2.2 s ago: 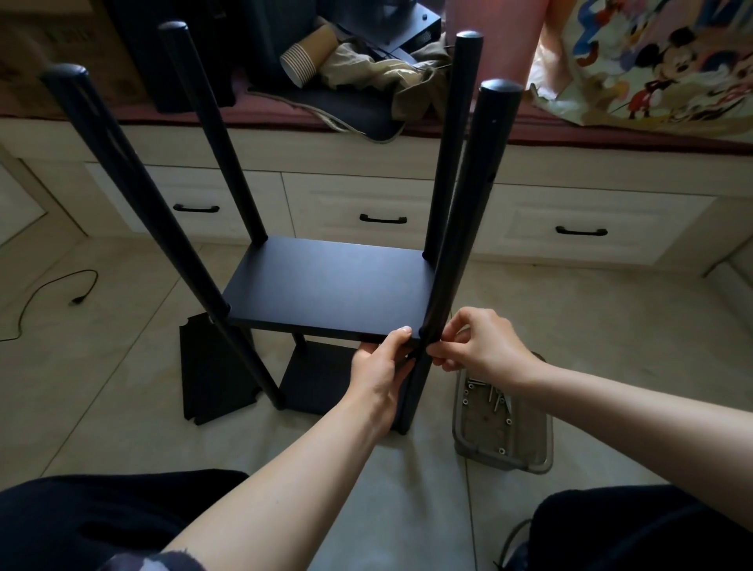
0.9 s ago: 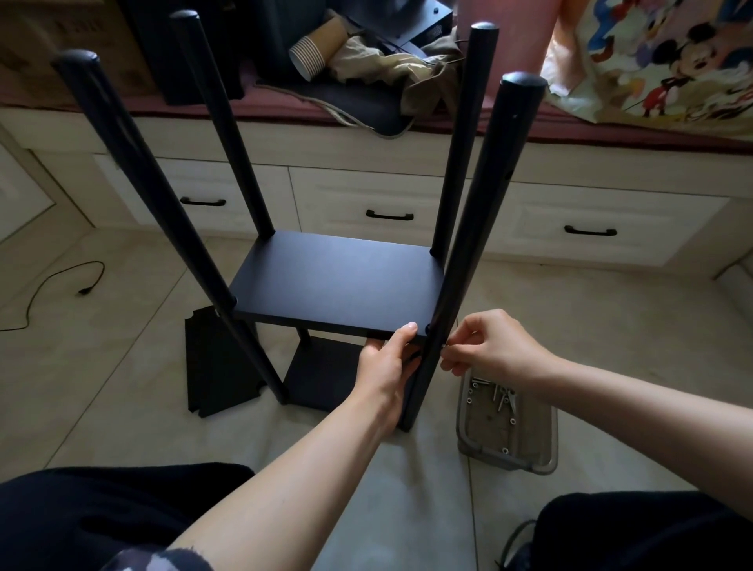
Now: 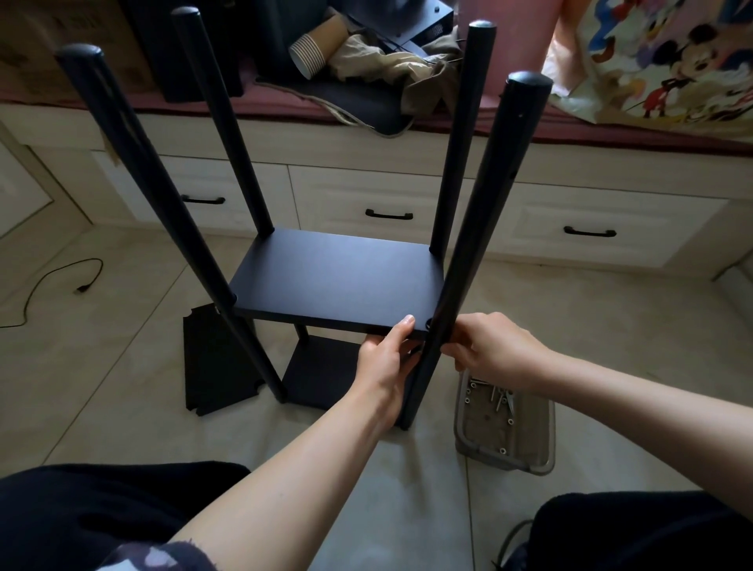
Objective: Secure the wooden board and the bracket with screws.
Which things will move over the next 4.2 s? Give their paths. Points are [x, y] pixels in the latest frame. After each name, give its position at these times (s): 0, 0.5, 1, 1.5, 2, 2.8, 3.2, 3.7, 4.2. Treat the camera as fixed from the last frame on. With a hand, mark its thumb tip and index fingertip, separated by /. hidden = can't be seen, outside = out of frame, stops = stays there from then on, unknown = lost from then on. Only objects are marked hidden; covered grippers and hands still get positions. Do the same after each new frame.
right hand: [442, 341]/[434, 342] [438, 341]/[433, 337] [436, 343]/[442, 348] [438, 343]/[437, 349] [439, 340]/[455, 361] [455, 354]/[446, 328] [448, 354]/[437, 320] [444, 360]/[433, 315] [445, 357]/[443, 322]

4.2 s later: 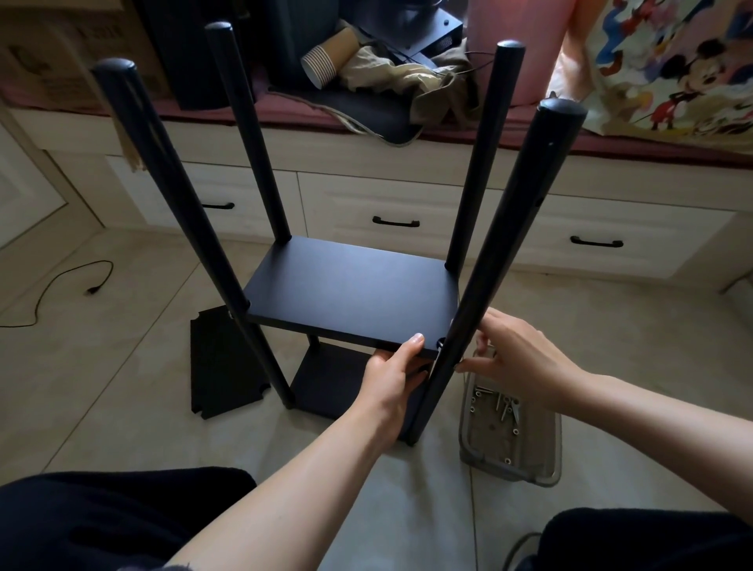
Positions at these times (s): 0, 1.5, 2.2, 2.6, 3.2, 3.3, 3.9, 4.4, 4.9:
left hand: [424, 337]/[429, 332] [443, 371]/[424, 330] [445, 351]/[431, 309] [441, 355]/[423, 310] [445, 345]/[424, 312] [446, 344]/[426, 312] [447, 341]/[429, 312] [446, 342]/[430, 313] [451, 340]/[435, 313]
right hand: [452, 366]/[450, 330] [443, 360]/[440, 293] [445, 315]/[441, 322] [455, 324]/[444, 332] [494, 403]/[492, 409] [491, 413]/[488, 416] [475, 416]/[475, 405] [478, 413]/[474, 413] [489, 390]/[489, 389]

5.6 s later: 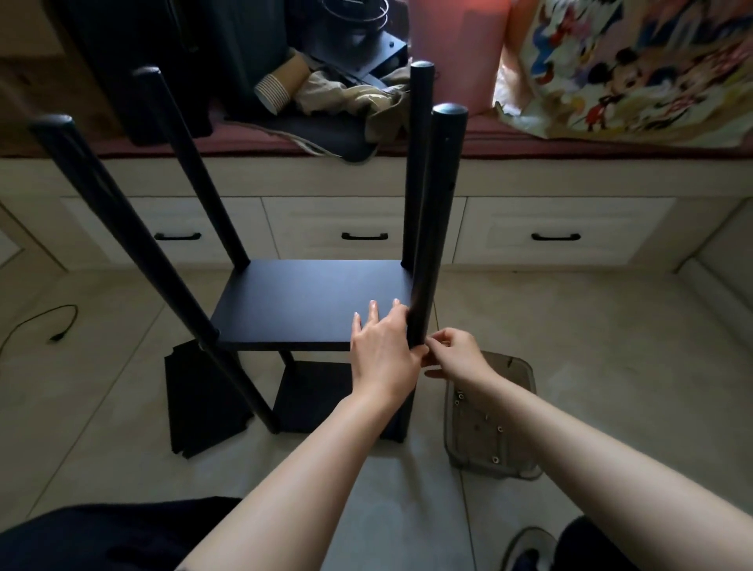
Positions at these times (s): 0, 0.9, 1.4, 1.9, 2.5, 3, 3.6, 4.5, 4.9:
black shelf rack with four poles: [313, 303] [193, 284] [171, 294] [171, 364] [179, 380] [175, 378] [171, 370] [167, 377] [166, 391]
silver bolt: hidden hidden hidden [179, 365] [184, 394] [179, 399] [173, 395] hidden hidden
small metal nut: [427, 340] hidden hidden hidden [238, 361] [175, 317] [166, 305] [159, 320] [152, 332]
left hand: [424, 341]/[404, 303] [271, 300]/[261, 266] [204, 286]/[185, 262] [174, 371]/[164, 351] [177, 401]/[175, 387] [172, 404]/[172, 393] [173, 396]/[154, 365] [177, 418]/[179, 356] [177, 439]/[176, 374]
right hand: [423, 336]/[422, 344] [302, 304]/[303, 314] [270, 275]/[269, 284] [234, 317]/[239, 320] [234, 349]/[240, 352] [175, 316]/[178, 314] [167, 296]/[170, 297] [158, 314]/[163, 315] [155, 332]/[155, 332]

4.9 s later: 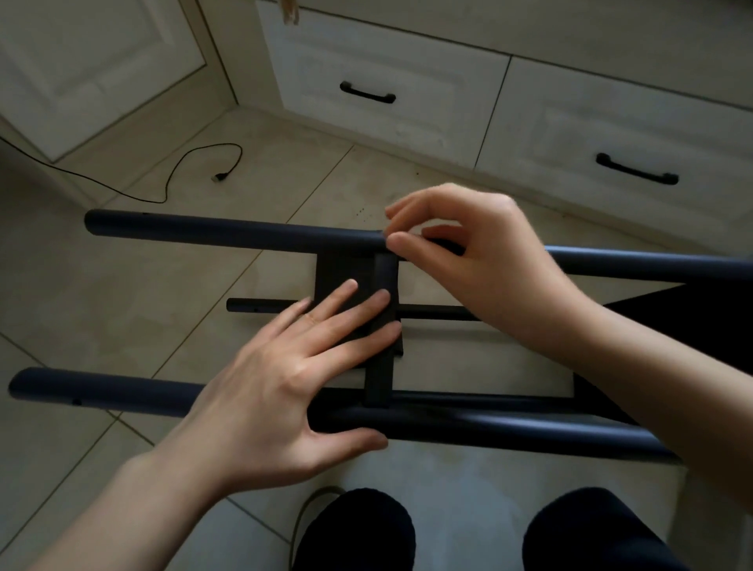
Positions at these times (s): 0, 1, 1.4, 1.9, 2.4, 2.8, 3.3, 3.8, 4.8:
left hand: [387, 435]/[396, 317] [388, 449]/[406, 326] [386, 450]/[406, 327] [386, 450]/[407, 326] [385, 451]/[406, 329] stops
right hand: [391, 238]/[389, 236] [381, 389]/[387, 404] [375, 385]/[377, 399] [377, 386]/[385, 394] [380, 382]/[381, 389] [373, 388]/[375, 401] [370, 389]/[383, 400] [378, 389]/[379, 399] [374, 388]/[373, 401]

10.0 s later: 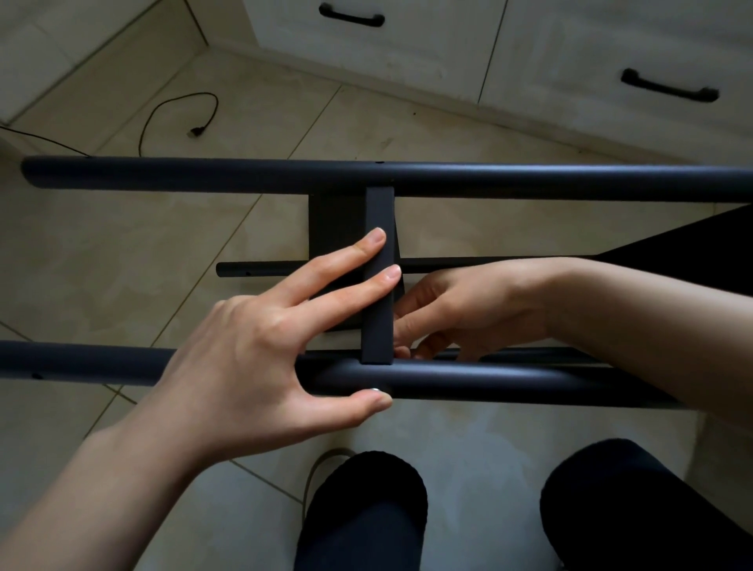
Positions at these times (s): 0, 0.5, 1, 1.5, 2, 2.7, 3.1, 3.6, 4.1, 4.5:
black shelf rack with four poles: [378, 303] [378, 306] [377, 324] [377, 333] [389, 311] [421, 155] hidden hidden hidden hidden
silver bolt: [375, 390] [375, 388] [374, 413] [376, 412] [388, 371] [573, 157] hidden hidden hidden hidden
left hand: [389, 418]/[408, 276] [391, 408]/[409, 265] [353, 399]/[345, 321] [257, 399]/[270, 380] [269, 357]/[281, 336] unknown
right hand: [380, 341]/[379, 361] [394, 339]/[404, 370] [406, 381]/[414, 383] [416, 388]/[416, 391] [476, 371]/[432, 352] [654, 270]/[582, 214] unknown

